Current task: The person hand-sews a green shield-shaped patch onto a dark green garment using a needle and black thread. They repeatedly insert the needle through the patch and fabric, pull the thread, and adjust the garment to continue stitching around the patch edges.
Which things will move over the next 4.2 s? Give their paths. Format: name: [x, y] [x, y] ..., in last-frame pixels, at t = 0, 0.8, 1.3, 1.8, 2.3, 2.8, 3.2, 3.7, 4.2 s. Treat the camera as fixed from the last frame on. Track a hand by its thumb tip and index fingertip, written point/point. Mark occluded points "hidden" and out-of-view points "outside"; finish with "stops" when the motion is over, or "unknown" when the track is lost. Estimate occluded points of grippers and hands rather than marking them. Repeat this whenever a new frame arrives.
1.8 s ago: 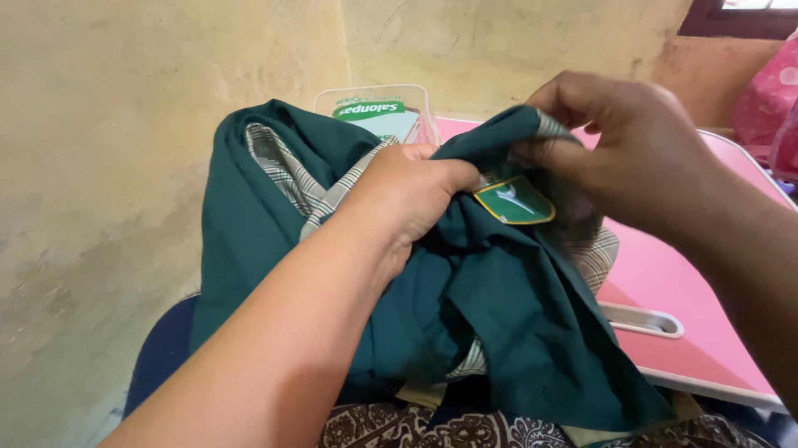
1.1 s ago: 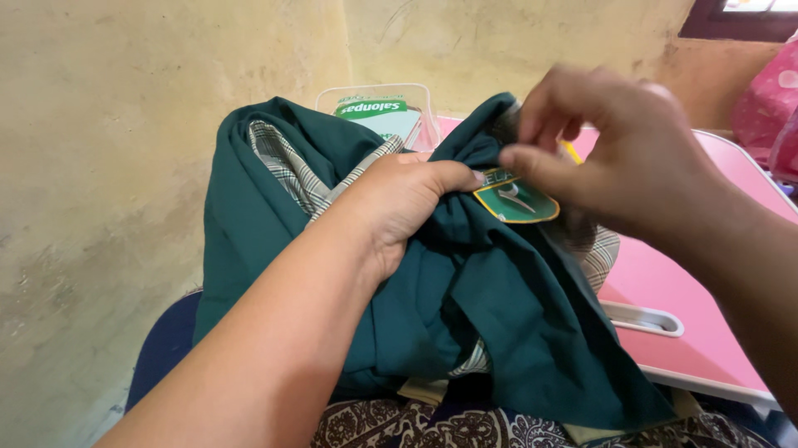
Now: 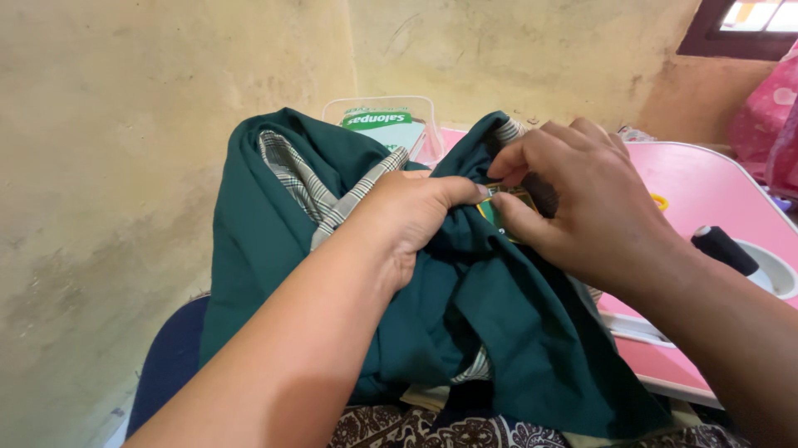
green shield-shaped patch: [493, 214] [503, 221] [507, 233] [512, 220] [509, 218] [503, 230] [510, 223] [512, 222] [499, 210]
sewing needle with black thread: [493, 185] [496, 195] [493, 194] [505, 130] [737, 139] [491, 201] [506, 195] [584, 140] [603, 212]
left hand: [479, 192]/[476, 198] [491, 203]/[484, 199] [488, 201]/[468, 199] [478, 204]/[475, 201] [481, 204]/[471, 192] [484, 208]/[483, 198] [480, 209]/[479, 197] [486, 215]/[479, 202] [469, 200]/[464, 191]
right hand: [502, 201]/[507, 175] [518, 189]/[507, 177] [501, 205]/[508, 183] [573, 84]/[570, 94] [743, 109]/[747, 98] [499, 215]/[505, 194] [521, 194]/[525, 194] [597, 138]/[583, 157] [605, 203]/[610, 218]

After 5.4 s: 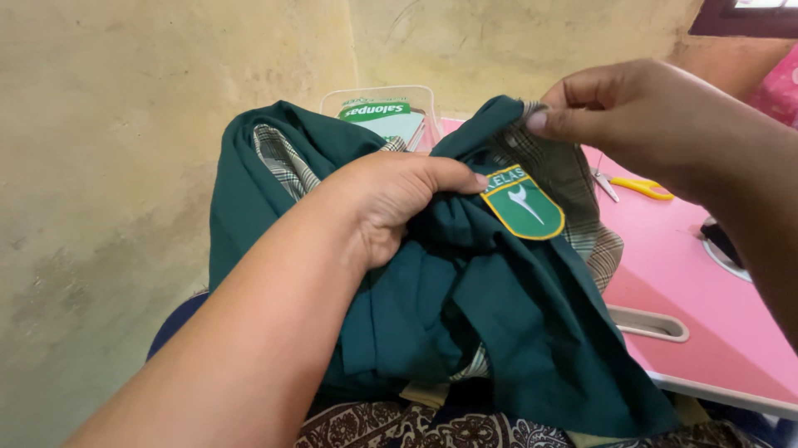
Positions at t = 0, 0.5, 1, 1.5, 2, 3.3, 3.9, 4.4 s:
dark green garment with plaid trim: [434, 276] [431, 273] [435, 275] [439, 280] [441, 277] [504, 303] [520, 303] [501, 295]
green shield-shaped patch: [522, 203] [545, 191] [542, 196] [524, 204] [521, 207] hidden hidden [528, 228]
sewing needle with black thread: [539, 109] [513, 74] [564, 76] [526, 176] [518, 185] [492, 201] [502, 175] [511, 153]
left hand: [482, 179]/[488, 186] [499, 161]/[520, 140] [498, 171]/[512, 161] [502, 181]/[508, 169] [500, 183]/[504, 168] [473, 213]/[463, 189] [501, 196]/[496, 169] [499, 189]/[507, 186]
right hand: [538, 126]/[550, 141] [512, 90]/[526, 95] [571, 70]/[546, 64] [545, 184]/[545, 175] [544, 186]/[539, 179] [521, 205]/[516, 193] [527, 172]/[529, 164] [545, 129]/[526, 127]

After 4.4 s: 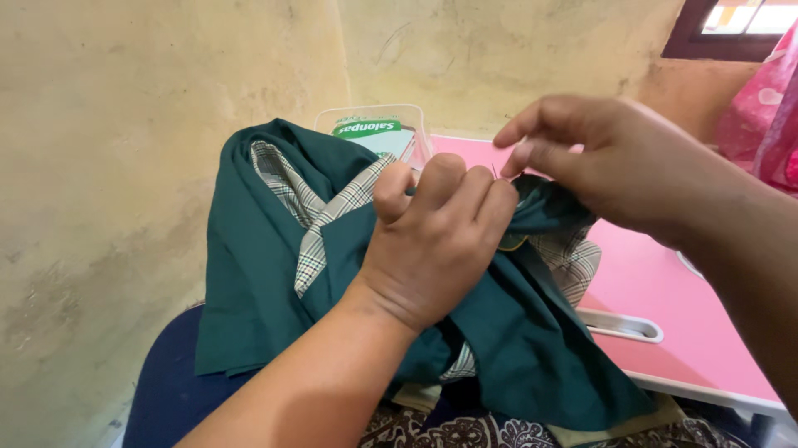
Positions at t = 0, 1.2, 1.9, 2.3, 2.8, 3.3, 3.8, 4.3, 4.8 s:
sewing needle with black thread: [495, 172] hidden [517, 200] [569, 122] [523, 187] [518, 193] [517, 198] [519, 200] [518, 204]
left hand: [484, 205]/[491, 202] [488, 237]/[493, 242] [477, 225]/[496, 236] [478, 221]/[493, 233] [477, 210]/[495, 215] [480, 212]/[499, 215] [479, 211]/[505, 215] [478, 217]/[499, 221] [479, 214]/[499, 224]
right hand: [525, 151]/[508, 148] [674, 6]/[647, 24] [526, 198]/[538, 191] [580, 114]/[584, 114] [552, 175]/[540, 126] [554, 189]/[543, 181] [552, 196]/[540, 189] [558, 196]/[540, 192] [556, 203]/[539, 195]

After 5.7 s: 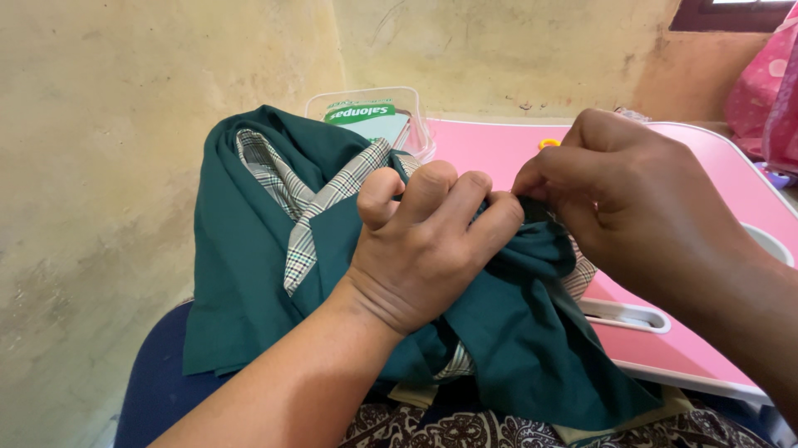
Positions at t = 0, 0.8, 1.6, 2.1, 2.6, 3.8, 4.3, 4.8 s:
dark green garment with plaid trim: [476, 301] [477, 301] [472, 294] [468, 285] [421, 272] [425, 280] stops
green shield-shaped patch: hidden hidden hidden [516, 216] [506, 178] [494, 192] [492, 194] [484, 193]
sewing needle with black thread: [512, 193] [510, 193] [499, 163] [496, 133] [512, 126] [476, 169] [565, 126] [735, 146]
left hand: [477, 211]/[496, 213] [482, 206]/[489, 218] [470, 189]/[479, 194] [461, 183]/[481, 157] [466, 166]/[474, 161] [470, 173]/[454, 187] [457, 183]/[457, 185] [446, 182]/[458, 180]
right hand: [550, 194]/[531, 184] [528, 189]/[517, 177] [512, 159]/[514, 156] [516, 138]/[513, 136] [527, 123]/[495, 114] [501, 159]/[498, 151] [576, 122]/[572, 133] [754, 143]/[743, 151]

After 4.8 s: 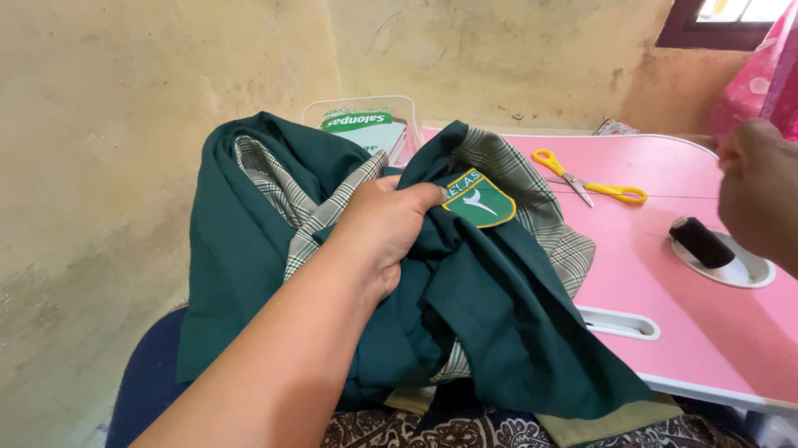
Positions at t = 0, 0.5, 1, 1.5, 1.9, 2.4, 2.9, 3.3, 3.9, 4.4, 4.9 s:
green shield-shaped patch: [479, 200] [476, 198] [485, 219] [482, 216] [484, 215] [476, 227] [479, 224] [489, 222] [471, 224] [470, 224] [488, 230]
sewing needle with black thread: [721, 154] [687, 160] [476, 186] [467, 186] [478, 174] [464, 201] [472, 208] [484, 198] [469, 206] [469, 216] [485, 207]
left hand: [441, 189]/[453, 188] [439, 189]/[450, 183] [450, 195]/[461, 189] [442, 187]/[458, 188] [459, 203]/[461, 194] [461, 206]/[461, 194] [460, 209]/[458, 191] [465, 209]/[466, 201] [463, 209]/[467, 204] [461, 213]/[467, 215] [460, 212]/[464, 217]
right hand: [739, 152]/[728, 160] [702, 175]/[703, 173] [482, 209]/[473, 185] [479, 197]/[480, 187] [486, 187]/[492, 178] [475, 210]/[481, 193] [488, 209]/[494, 216] [495, 197]/[487, 209] [482, 216]/[490, 200] [480, 214]/[489, 205] [505, 209]/[502, 210]

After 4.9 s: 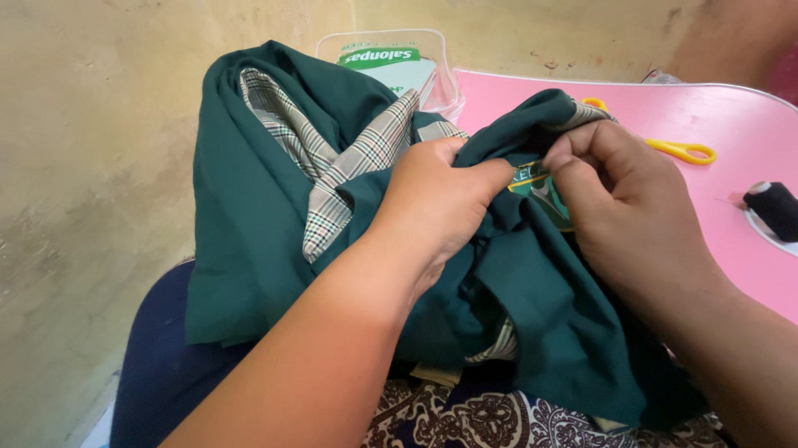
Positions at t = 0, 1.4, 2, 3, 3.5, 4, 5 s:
green shield-shaped patch: [539, 190] [517, 180] [521, 184] [534, 193] [526, 181] [528, 174] [517, 182]
sewing needle with black thread: [535, 163] [519, 174] [522, 184] [543, 166] [535, 171] [530, 193] [524, 171]
left hand: [506, 168]/[509, 174] [511, 170]/[515, 167] [510, 173]/[504, 157] [515, 175]/[519, 179] [514, 164]/[508, 181] [507, 160]/[500, 173] [511, 166]/[517, 177]
right hand: [560, 166]/[555, 167] [535, 184]/[534, 192] [539, 186]/[537, 196] [566, 169]/[553, 168] [546, 182]/[541, 172] [546, 205]/[533, 214] [536, 179]/[546, 166]

